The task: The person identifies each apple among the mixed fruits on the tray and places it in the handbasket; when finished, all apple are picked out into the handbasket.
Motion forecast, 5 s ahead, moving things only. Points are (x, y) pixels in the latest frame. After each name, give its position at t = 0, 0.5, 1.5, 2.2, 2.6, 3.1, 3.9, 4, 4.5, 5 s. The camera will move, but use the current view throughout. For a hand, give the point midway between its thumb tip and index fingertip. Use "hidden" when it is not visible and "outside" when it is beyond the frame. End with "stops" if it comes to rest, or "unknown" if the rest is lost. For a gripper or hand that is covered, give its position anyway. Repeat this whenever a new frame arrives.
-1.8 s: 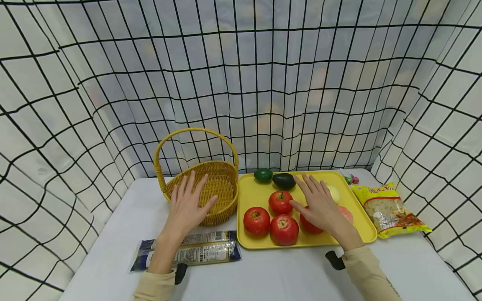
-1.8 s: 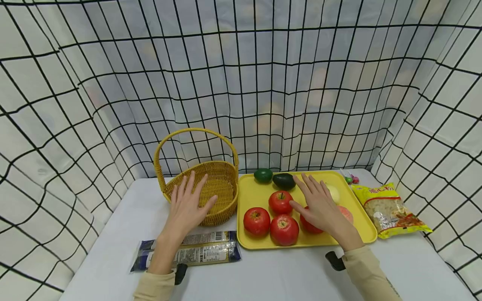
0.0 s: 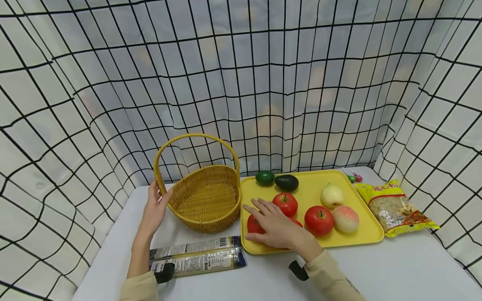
red apple: (255, 227) (255, 227) (256, 228) (241, 214) (215, 205) (201, 202) (194, 207) (194, 207) (198, 205) (198, 205)
right hand: (235, 219) (235, 226) (240, 232) (223, 212) (198, 206) (183, 202) (179, 207) (180, 208) (201, 201) (258, 216)

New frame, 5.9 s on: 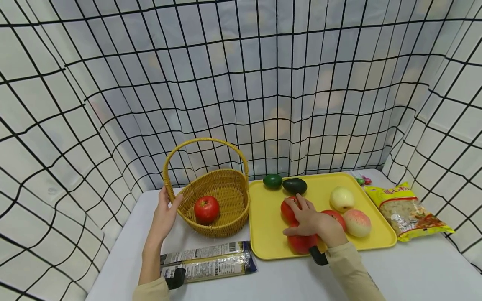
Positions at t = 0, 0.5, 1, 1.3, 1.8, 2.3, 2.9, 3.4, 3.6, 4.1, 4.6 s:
red apple: (302, 240) (301, 239) (302, 239) (304, 235) (306, 227) (297, 221) (291, 208) (253, 195) (241, 191) (230, 195) (228, 198)
right hand: (276, 215) (277, 225) (280, 228) (284, 223) (288, 223) (279, 218) (273, 208) (237, 194) (227, 191) (213, 191) (209, 194)

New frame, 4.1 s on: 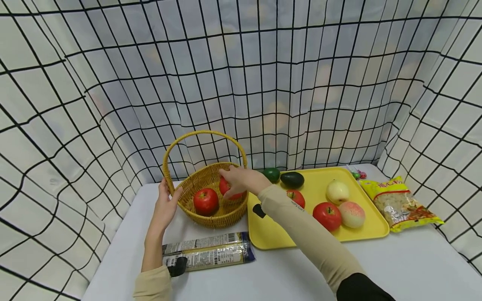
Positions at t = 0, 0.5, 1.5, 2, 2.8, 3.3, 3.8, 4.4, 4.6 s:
right hand: (212, 184) (209, 187) (210, 187) (228, 193) (266, 188) (267, 200) (268, 207) (270, 213) (271, 215)

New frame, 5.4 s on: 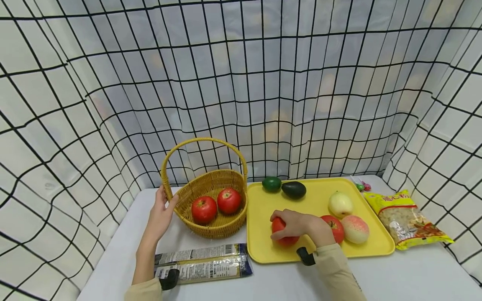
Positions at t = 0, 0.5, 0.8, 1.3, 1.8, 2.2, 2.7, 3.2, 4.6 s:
red apple: (284, 231) (268, 227) (259, 219) (242, 213) (209, 185) (205, 180) (204, 191) stops
right hand: (263, 229) (248, 226) (240, 221) (223, 212) (192, 183) (190, 175) (190, 188) (190, 189) (292, 212)

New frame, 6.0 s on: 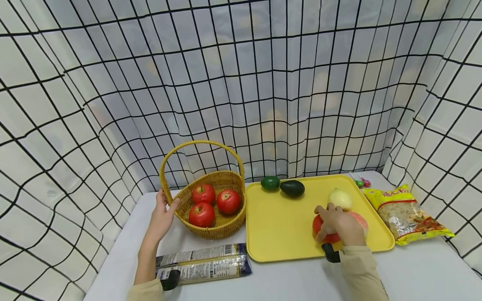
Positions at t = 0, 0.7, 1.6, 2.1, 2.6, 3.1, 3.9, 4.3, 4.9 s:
red apple: (325, 228) (324, 228) (288, 225) (255, 219) (226, 191) (217, 177) (223, 186) stops
right hand: (307, 225) (305, 225) (273, 225) (241, 219) (211, 193) (204, 174) (209, 184) (208, 184) (204, 182)

